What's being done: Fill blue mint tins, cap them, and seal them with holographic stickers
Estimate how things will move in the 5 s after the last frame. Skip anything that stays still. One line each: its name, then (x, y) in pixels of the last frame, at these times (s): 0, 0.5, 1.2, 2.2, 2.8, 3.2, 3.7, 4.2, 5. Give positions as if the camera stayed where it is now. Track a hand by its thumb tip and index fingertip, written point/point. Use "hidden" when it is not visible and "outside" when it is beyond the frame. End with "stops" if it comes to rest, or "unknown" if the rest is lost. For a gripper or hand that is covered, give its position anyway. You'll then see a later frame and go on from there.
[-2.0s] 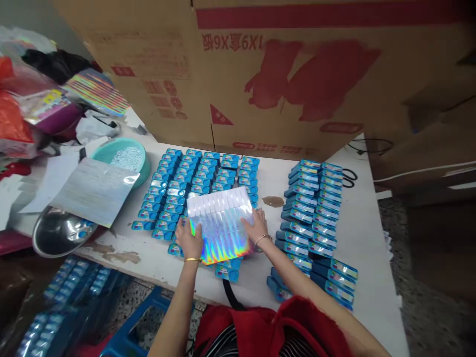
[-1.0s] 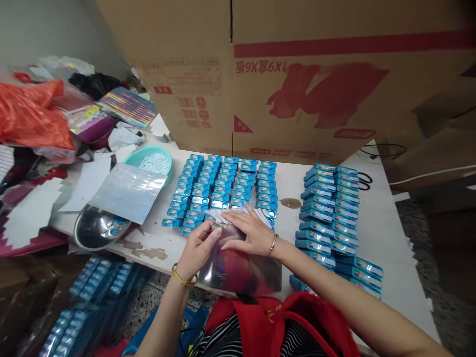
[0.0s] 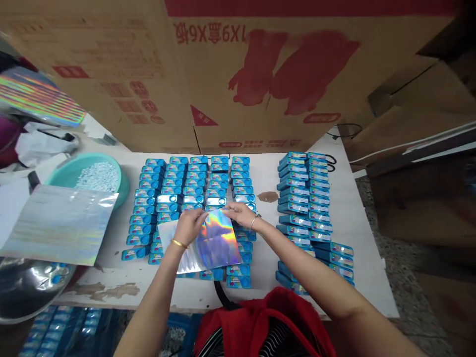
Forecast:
holographic sticker sheet: (201, 243) (204, 215) (206, 213) (205, 209) (205, 209) (212, 210) (209, 213) (213, 207) (213, 207)
holographic sticker strip: hidden hidden (236, 199) (244, 153) (243, 156) stops
holographic sticker strip: hidden hidden hidden hidden hidden hidden hidden (232, 182) (245, 161)
left hand: (210, 214)/(208, 221) (226, 193)/(230, 188) (235, 199)/(232, 201) (238, 152)/(237, 154) (238, 156)/(229, 148) (232, 171)/(231, 168) (225, 192)/(228, 192) (225, 178)/(220, 181) (239, 160)/(238, 163)
right hand: (218, 212)/(226, 216) (231, 190)/(236, 199) (232, 186)/(234, 193) (254, 153)/(253, 159) (252, 164)/(247, 158) (237, 185)/(238, 182) (233, 186)/(232, 191) (243, 181)/(236, 182) (253, 161)/(251, 166)

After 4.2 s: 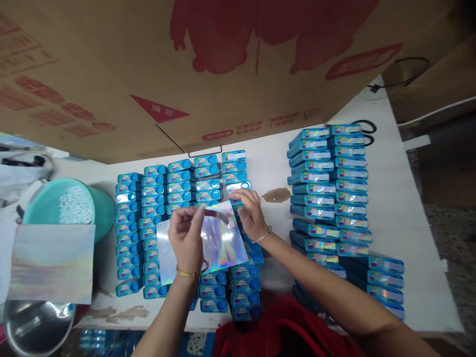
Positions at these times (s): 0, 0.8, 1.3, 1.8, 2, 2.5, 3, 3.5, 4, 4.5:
holographic sticker strip: (216, 214) (237, 162) (236, 164) stops
holographic sticker strip: hidden hidden hidden hidden hidden hidden hidden (211, 226) (241, 180) (239, 175)
left hand: (203, 212)/(198, 216) (228, 163)/(227, 167) (229, 164)/(213, 158) (204, 193)/(205, 188) (212, 213)/(213, 206) (219, 237)/(220, 236) (214, 216)/(217, 210) (204, 227)/(195, 229) (231, 180)/(227, 185) (232, 174)/(226, 174)
right hand: (234, 205)/(226, 201) (249, 159)/(247, 166) (249, 170)/(242, 161) (225, 207)/(220, 195) (222, 210)/(222, 208) (220, 206)/(221, 206) (221, 206)/(220, 204) (227, 210)/(223, 208) (254, 179)/(253, 190) (249, 173)/(248, 178)

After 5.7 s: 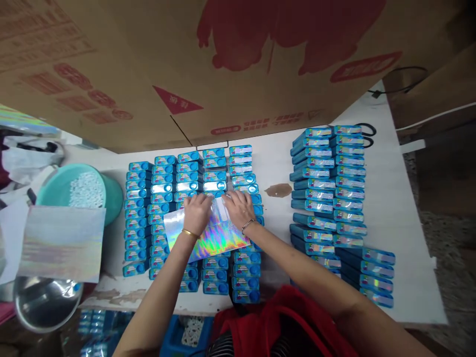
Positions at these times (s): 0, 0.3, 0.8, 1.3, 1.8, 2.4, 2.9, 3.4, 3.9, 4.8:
holographic sticker strip: hidden hidden (229, 210) (249, 176) (247, 176) stops
holographic sticker strip: hidden hidden hidden hidden hidden hidden hidden (213, 219) (254, 187) (248, 189)
left hand: (211, 203)/(214, 200) (214, 213)/(218, 209) (218, 207)/(209, 208) (240, 176)/(239, 179) (242, 177)/(229, 169) (206, 196)/(209, 191) (206, 210)/(210, 205) (203, 221)/(196, 224) (244, 186)/(243, 190) (226, 186)/(225, 184)
right hand: (225, 203)/(221, 197) (225, 203)/(221, 197) (242, 211)/(236, 210) (260, 174)/(260, 181) (260, 177)/(255, 173) (219, 210)/(215, 199) (217, 214)/(214, 202) (227, 218)/(222, 215) (266, 185)/(266, 193) (256, 195)/(257, 184)

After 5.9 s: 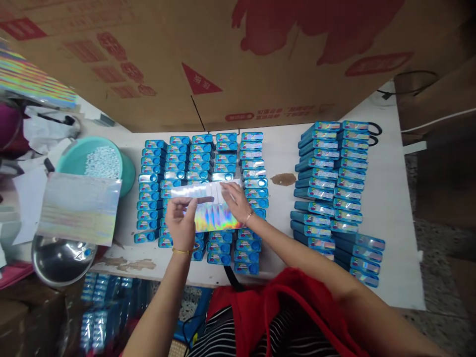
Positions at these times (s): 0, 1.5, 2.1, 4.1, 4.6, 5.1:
holographic sticker strip: (204, 199) (255, 181) stops
left hand: (197, 202)/(191, 204) (256, 179)/(244, 169) (204, 189)/(207, 186) (257, 188)/(246, 179) (221, 185)/(221, 176) (195, 197)/(200, 193)
right hand: (221, 194)/(216, 186) (272, 186)/(266, 183) (216, 194)/(213, 185) unknown

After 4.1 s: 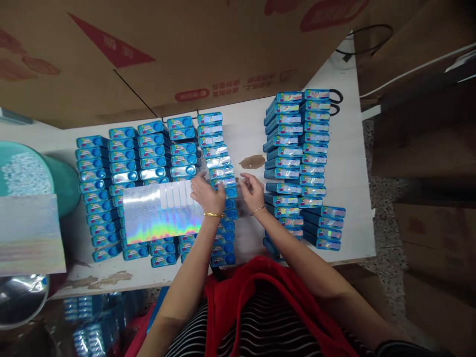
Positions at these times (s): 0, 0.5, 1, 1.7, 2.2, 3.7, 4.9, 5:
holographic sticker sheet: (164, 211) (166, 213) (177, 215) (174, 219) (173, 217) (168, 213) (183, 216) (183, 216)
holographic sticker strip: hidden hidden hidden hidden (155, 214) (229, 192) (225, 198) (225, 198)
left hand: (221, 181)/(207, 174) (177, 186)/(178, 175) (153, 203)/(160, 196) (154, 202)/(159, 196) (156, 220)/(156, 221) (222, 194)/(217, 192) (147, 210)/(154, 204) (147, 212)/(154, 206)

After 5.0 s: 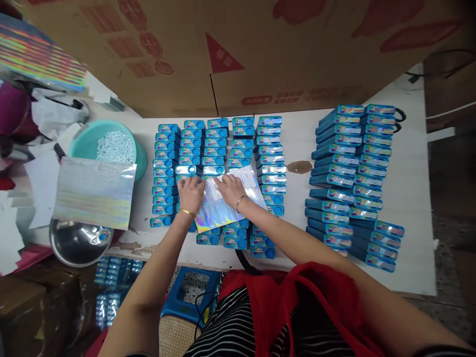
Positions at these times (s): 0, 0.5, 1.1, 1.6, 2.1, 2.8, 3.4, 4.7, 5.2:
holographic sticker sheet: (228, 199) (225, 199) (222, 195) (222, 195) (222, 195) (224, 199) (220, 195) (220, 195) (224, 197)
holographic sticker strip: hidden (212, 212) (285, 200) (279, 195) (274, 198) stops
holographic sticker strip: hidden hidden hidden hidden hidden hidden (245, 226) (277, 207) (274, 211)
left hand: (204, 187)/(210, 183) (211, 214)/(203, 216) (273, 198)/(271, 202) (270, 194)/(262, 188) (240, 185)/(238, 182) (198, 192)/(200, 191) (238, 227)/(227, 228) (266, 204)/(262, 198) (190, 183)/(192, 178)
right hand: (218, 187)/(214, 179) (229, 189)/(221, 188) (295, 201)/(293, 209) (289, 196)/(283, 197) (276, 191)/(275, 179) (213, 190)/(208, 182) (258, 220)/(252, 227) (290, 211)/(285, 198) (212, 190)/(206, 180)

